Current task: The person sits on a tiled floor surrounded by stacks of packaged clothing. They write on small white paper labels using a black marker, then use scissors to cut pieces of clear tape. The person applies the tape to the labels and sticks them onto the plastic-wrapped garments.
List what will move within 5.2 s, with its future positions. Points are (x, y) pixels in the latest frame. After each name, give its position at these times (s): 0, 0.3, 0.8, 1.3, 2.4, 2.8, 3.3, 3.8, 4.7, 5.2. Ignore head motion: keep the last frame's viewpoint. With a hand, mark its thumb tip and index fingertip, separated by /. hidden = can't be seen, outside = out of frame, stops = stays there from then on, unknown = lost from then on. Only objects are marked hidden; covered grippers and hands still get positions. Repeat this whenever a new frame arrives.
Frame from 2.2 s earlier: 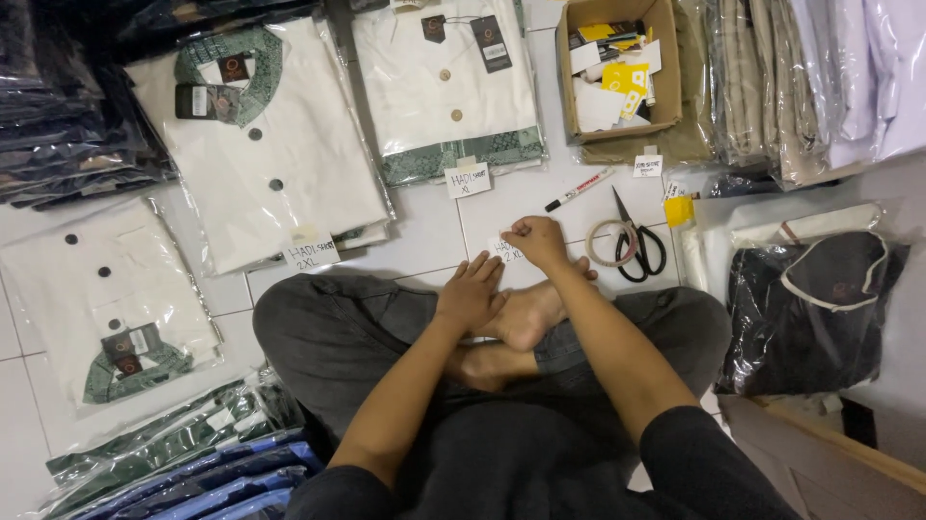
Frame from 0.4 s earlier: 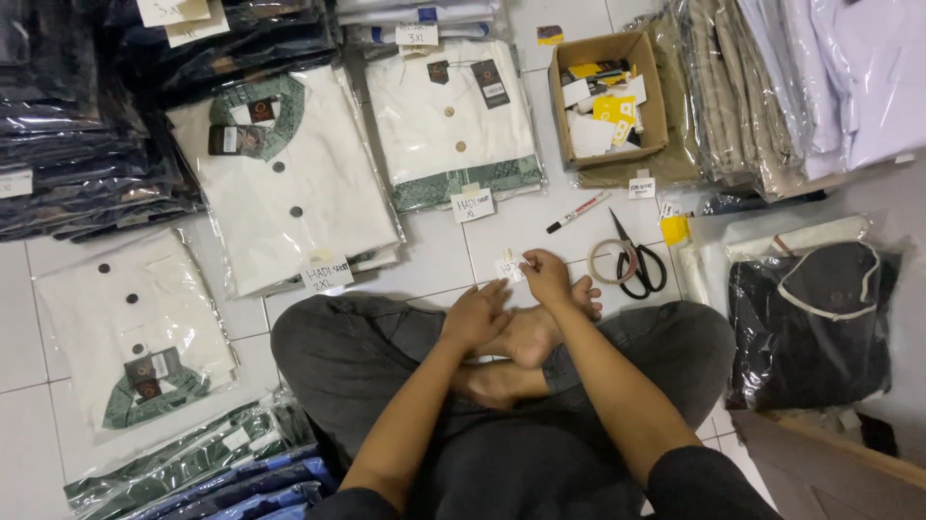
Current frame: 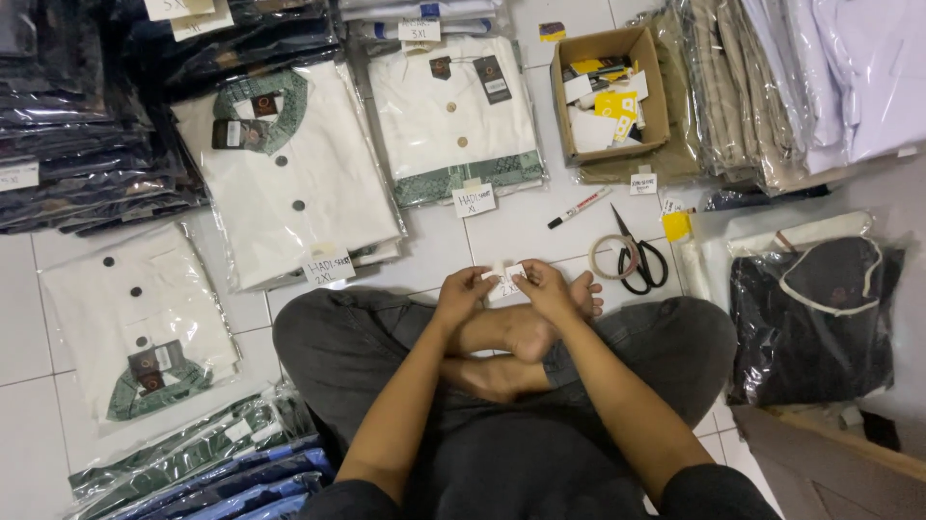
white paper label marked HADI LONG 2XL: (505, 282) (504, 282) (502, 293) (502, 285) (506, 276) (506, 275) (500, 277) (410, 385) (376, 390) (375, 389)
bagged white shirt with green collar, dark buttons and chest pocket: (139, 324) (139, 324) (139, 324) (139, 324) (139, 302) (173, 345) (303, 319) (296, 305) stops
left hand: (494, 280)/(487, 273) (495, 290)/(492, 285) (491, 286)/(492, 284) (460, 272)/(455, 258) (139, 336)/(146, 340) (200, 345)/(196, 340) (436, 373)/(438, 356) (342, 371)/(304, 346) (363, 372)/(293, 347) (342, 376)/(269, 360)
right hand: (515, 279)/(515, 268) (497, 291)/(505, 266) (508, 286)/(512, 260) (512, 282)/(516, 263) (517, 272)/(523, 256) (516, 272)/(520, 255) (508, 272)/(513, 259) (419, 374)/(422, 358) (393, 383)/(406, 367) (405, 358)/(393, 352)

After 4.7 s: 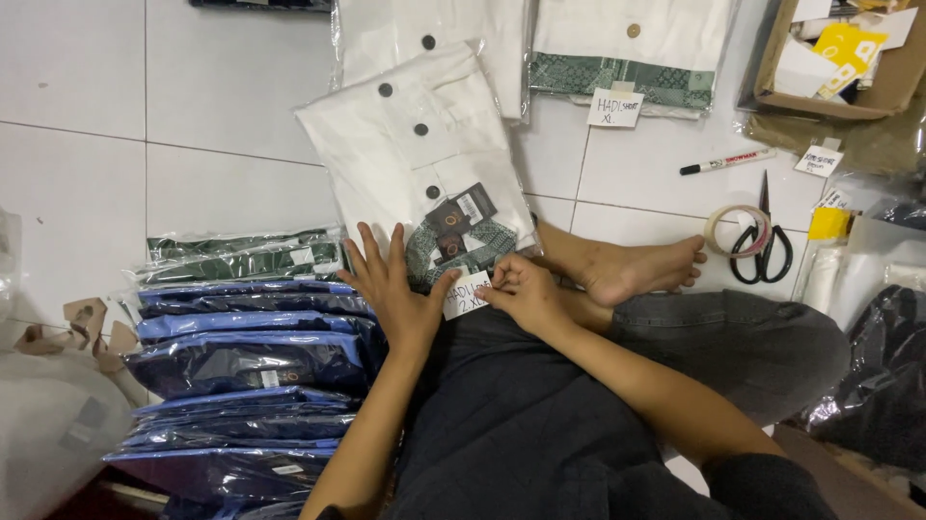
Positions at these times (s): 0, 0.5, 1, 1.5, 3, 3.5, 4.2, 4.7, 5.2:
white paper label marked HADI LONG 2XL: (466, 295) (467, 294) (464, 307) (428, 195) (441, 130) stops
bagged white shirt with green collar, dark buttons and chest pocket: (420, 170) (422, 169) (430, 195) (419, 79) outside stops
bagged white shirts with green band and tan buttons: (629, 40) (629, 40) (629, 40) (629, 40) (629, 40) (629, 40) (685, 33) (689, 207) (667, 260)
left hand: (458, 271)/(400, 221) (435, 268)/(372, 225) (368, 234)/(337, 227) (299, 102)/(254, 49) (379, 57)/(342, 54) (452, 35)/(417, 5) (556, 142)/(578, 157) (541, 146)/(580, 164) (614, 231)/(600, 195)
right hand: (480, 293)/(499, 282) (508, 275)/(498, 264) (508, 203)/(521, 193) (561, 97)/(574, 75) (539, 64)/(539, 55) (772, 64)/(769, 56) (734, 83)/(754, 61) (769, 260)/(793, 238) (735, 295)/(760, 284)

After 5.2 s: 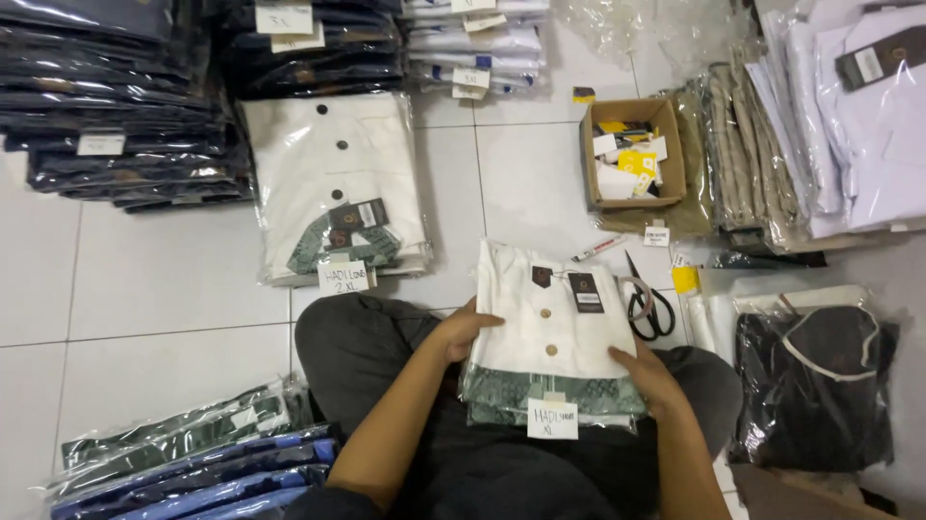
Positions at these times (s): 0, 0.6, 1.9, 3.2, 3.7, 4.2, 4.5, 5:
bagged white shirts with green band and tan buttons: (550, 332) (352, 199) (502, 202) (480, 134) (480, 135) (471, 136) (480, 128) (477, 124)
left hand: (504, 321)/(489, 296) (275, 215)/(254, 186) (433, 187)/(409, 204) (445, 219)/(422, 174) (450, 228)/(424, 190) (419, 253)/(465, 265) (418, 221)/(462, 196) (431, 190)/(468, 183)
right hand: (606, 344)/(625, 330) (422, 211)/(440, 171) (581, 206)/(571, 216) (525, 222)/(549, 184) (534, 301)/(542, 294) (528, 296)/(537, 284) (532, 286)/(530, 282) (532, 280)/(529, 272)

